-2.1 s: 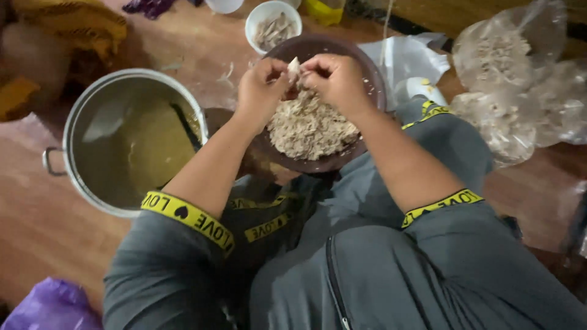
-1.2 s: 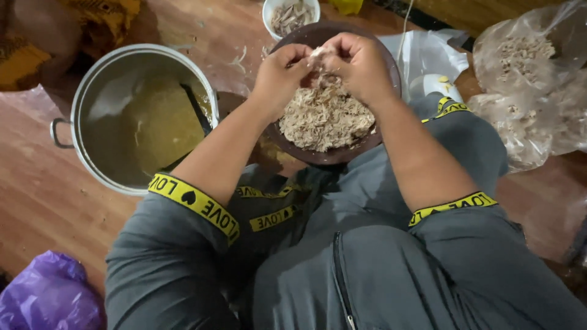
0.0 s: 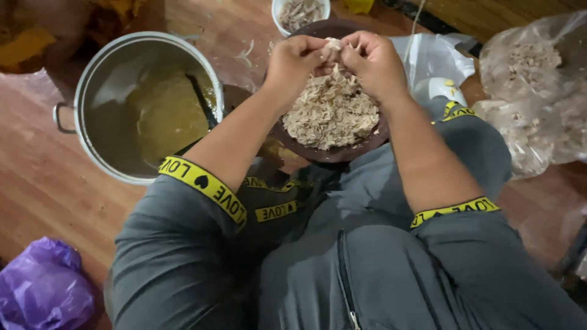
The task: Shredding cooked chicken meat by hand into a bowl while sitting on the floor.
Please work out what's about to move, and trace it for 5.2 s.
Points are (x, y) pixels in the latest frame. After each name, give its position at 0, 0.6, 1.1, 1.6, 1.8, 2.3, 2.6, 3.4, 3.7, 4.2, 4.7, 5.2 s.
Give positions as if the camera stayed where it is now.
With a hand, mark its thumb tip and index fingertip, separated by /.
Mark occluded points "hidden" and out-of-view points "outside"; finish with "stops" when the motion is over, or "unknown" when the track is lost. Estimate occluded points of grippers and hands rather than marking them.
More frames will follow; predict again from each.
piece of cooked chicken: (333, 47) (332, 51) (327, 60) (324, 66) (321, 71) (322, 70) hidden hidden hidden hidden hidden hidden
pile of shredded chicken: (331, 112) (331, 112) (331, 112) (331, 112) (331, 112) (331, 112) (331, 112) (336, 100) (337, 95) (335, 95) (335, 113) (336, 108)
left hand: (324, 52)/(329, 47) (327, 54)/(316, 36) (317, 61)/(323, 56) (313, 81)/(312, 65) (320, 76)/(313, 79) (309, 78)/(315, 77) (296, 92)/(311, 87) (303, 97)/(303, 90) (309, 85)/(312, 81) (310, 86)/(313, 75) (306, 74)/(311, 62) (309, 76)/(311, 65)
right hand: (344, 55)/(340, 51) (343, 50)/(336, 49) (333, 61)/(335, 58) (336, 73)/(335, 57) (331, 78)/(332, 67) (329, 71)/(325, 66) (350, 48)/(343, 44) (352, 95)/(342, 78) (344, 123)/(330, 113) (363, 109)/(365, 111) (324, 78)/(319, 73) (329, 86)/(326, 86)

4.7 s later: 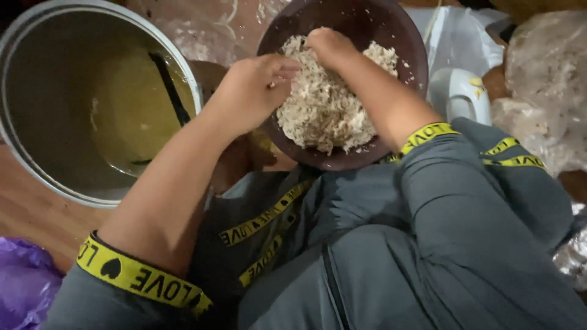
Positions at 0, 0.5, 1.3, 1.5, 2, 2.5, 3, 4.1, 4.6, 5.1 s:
piece of cooked chicken: hidden hidden hidden hidden hidden (324, 50) (351, 38) (342, 37) (331, 26) (323, 29)
pile of shredded chicken: (328, 101) (330, 95) (333, 96) (333, 93) (340, 81) (350, 92) stops
left hand: (284, 90)/(291, 69) (287, 93)/(291, 74) (288, 97)/(293, 75) (288, 92)/(295, 73) (284, 86)/(295, 67) (292, 86)/(289, 72) (352, 58)/(351, 47) (347, 52)/(354, 29) (338, 41)/(341, 19) (327, 42)/(326, 35)
right hand: (317, 54)/(311, 48) (323, 69)/(318, 66) (327, 91)/(322, 86) (372, 65)/(364, 50) (301, 41)/(296, 49) (342, 55)/(333, 35) (381, 53)/(377, 41) (373, 43)/(373, 29) (359, 47)/(364, 33) (369, 35)/(354, 19)

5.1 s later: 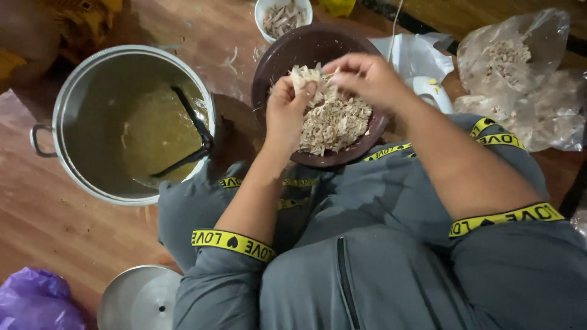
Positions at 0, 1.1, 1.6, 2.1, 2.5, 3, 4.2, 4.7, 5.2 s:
piece of cooked chicken: (305, 80) (312, 89) (314, 89) (309, 87) (310, 85) (310, 84) (311, 88) (311, 87) (312, 92)
left hand: (309, 88)/(308, 84) (313, 95)/(317, 89) (317, 100)/(313, 96) (309, 103)/(306, 88) (309, 100)/(311, 82) (310, 87)/(316, 91) (310, 99)/(315, 92) (309, 97)/(310, 91) (310, 97)/(310, 92)
right hand: (337, 82)/(326, 72) (341, 74)/(339, 72) (349, 76)/(339, 64) (323, 97)/(321, 92) (325, 96)/(324, 90) (332, 90)/(331, 85) (322, 97)/(329, 92) (324, 96)/(327, 91) (318, 93)/(326, 95)

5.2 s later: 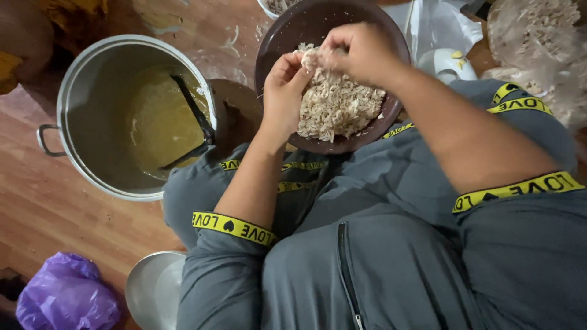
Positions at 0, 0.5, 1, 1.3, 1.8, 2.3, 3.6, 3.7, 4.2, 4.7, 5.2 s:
piece of cooked chicken: (310, 60) (307, 55) (318, 52) (305, 51) (312, 47) (309, 47) hidden hidden hidden hidden hidden
piece of cooked chicken: hidden hidden hidden hidden hidden hidden hidden hidden (352, 30) (326, 30) (314, 28)
pile of shredded chicken: (338, 103) (338, 103) (338, 103) (338, 103) (338, 103) (338, 103) (330, 87) (328, 87) (340, 115) stops
left hand: (308, 66)/(308, 61) (304, 64)/(303, 59) (311, 61)/(306, 51) (304, 64)/(300, 57) (307, 58)/(302, 52) (307, 60)/(308, 52) (294, 71)/(297, 60) (294, 72)/(298, 61) (337, 62)/(339, 56) (319, 49)/(316, 35) (303, 42)/(309, 38)
right hand: (317, 61)/(327, 62) (338, 40)/(335, 35) (336, 47)/(337, 45) (342, 38)/(331, 32) (331, 40)/(333, 44) (320, 53)/(324, 54) (341, 62)/(350, 67) (348, 73)/(345, 71) (366, 39)/(346, 16) (338, 42)/(337, 26) (328, 35)/(324, 28)

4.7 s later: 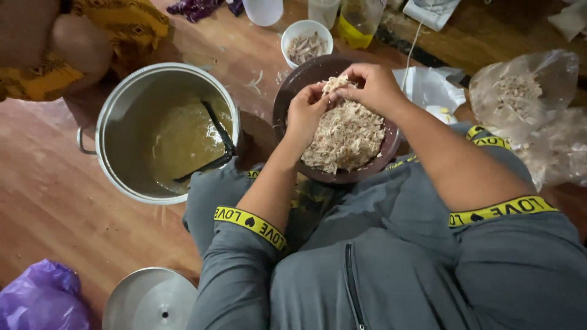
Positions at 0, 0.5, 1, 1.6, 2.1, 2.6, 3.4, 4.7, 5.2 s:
piece of cooked chicken: (336, 84) (328, 81) (320, 85) (317, 77) (323, 79) (323, 81) hidden hidden hidden
pile of shredded chicken: (343, 135) (343, 135) (343, 135) (343, 135) (343, 135) (343, 135) (343, 135) (331, 145) (332, 147)
left hand: (329, 97)/(328, 87) (318, 90)/(323, 88) (312, 93)/(315, 90) (312, 89)/(312, 84) (317, 89)/(314, 84) (316, 87)/(314, 84) (332, 130)/(329, 125) (311, 119)/(309, 113) (310, 120)/(309, 119)
right hand: (344, 94)/(345, 83) (338, 87)/(335, 82) (336, 82)/(331, 73) (325, 85)/(326, 81) (328, 85)/(330, 87) (354, 72)/(346, 68) (349, 85)/(347, 82) (313, 110)/(321, 112) (328, 130)/(337, 120)

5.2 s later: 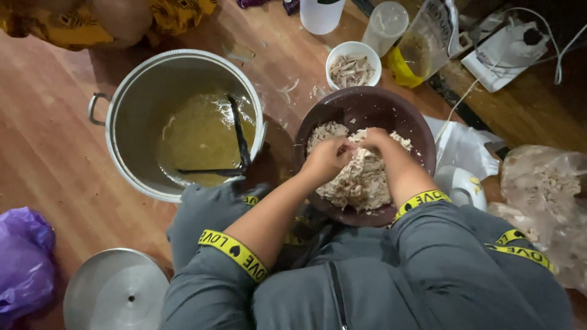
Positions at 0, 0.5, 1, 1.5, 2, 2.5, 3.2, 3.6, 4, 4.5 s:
clump of shredded chicken: hidden (365, 145) (358, 146) (363, 145) (363, 145) (365, 142) (355, 139) (362, 133) (380, 149) (380, 138)
left hand: (350, 153)/(349, 150) (361, 136)/(360, 142) (362, 150)/(356, 139) (346, 144)/(336, 118) (361, 143)/(361, 146) (353, 142)/(358, 139) (349, 155)/(351, 132) (348, 139)/(349, 124) (363, 157)/(362, 151) (361, 148)/(361, 142)
right hand: (357, 151)/(369, 142) (362, 156)/(370, 133) (377, 153)/(376, 148) (385, 145)/(384, 141) (369, 156)/(370, 142) (377, 137)/(375, 138) (368, 150)/(367, 120) (394, 138)/(389, 134) (384, 148)/(386, 144) (384, 141)/(392, 136)

